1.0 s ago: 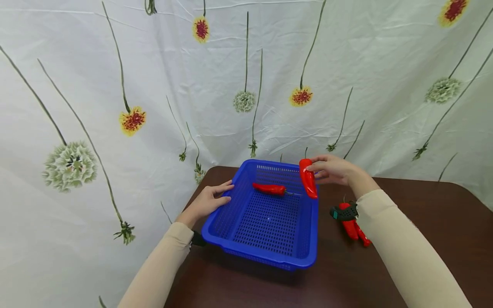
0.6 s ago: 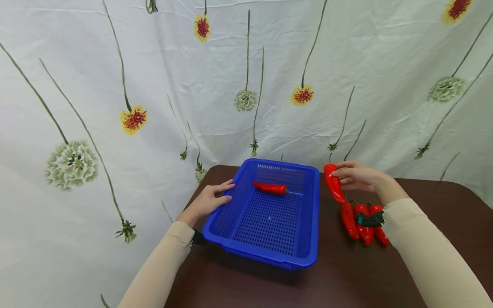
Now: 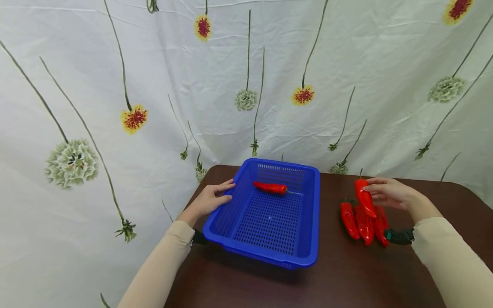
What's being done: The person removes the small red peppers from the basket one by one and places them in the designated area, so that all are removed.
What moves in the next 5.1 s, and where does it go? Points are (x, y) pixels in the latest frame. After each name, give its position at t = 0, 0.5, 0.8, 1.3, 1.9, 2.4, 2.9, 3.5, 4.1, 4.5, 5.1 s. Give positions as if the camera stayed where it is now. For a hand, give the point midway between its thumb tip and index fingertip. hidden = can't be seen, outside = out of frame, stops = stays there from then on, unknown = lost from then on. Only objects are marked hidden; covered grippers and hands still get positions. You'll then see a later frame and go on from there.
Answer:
red chili pepper: (365, 198) (393, 212) (396, 220) (397, 226) stops
right hand: (355, 184) (382, 198) (385, 207) (385, 213) (384, 212) (387, 211) (375, 177) (319, 154) (282, 164) (271, 171) (267, 179)

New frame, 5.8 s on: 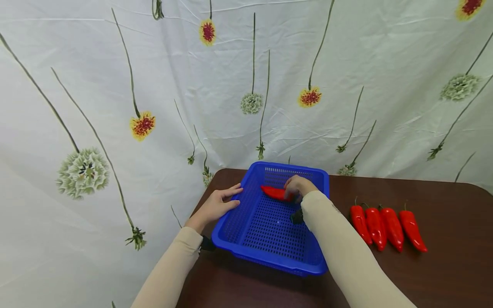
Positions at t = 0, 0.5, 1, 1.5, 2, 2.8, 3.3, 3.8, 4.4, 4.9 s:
red chili pepper: (277, 193) (275, 195) (274, 192) (272, 181) (282, 166) (346, 165) (387, 181) (410, 202) (433, 224) (429, 227)
right hand: (274, 193) (273, 194) (270, 188) (269, 177) (282, 166) (344, 167) (386, 185) unknown

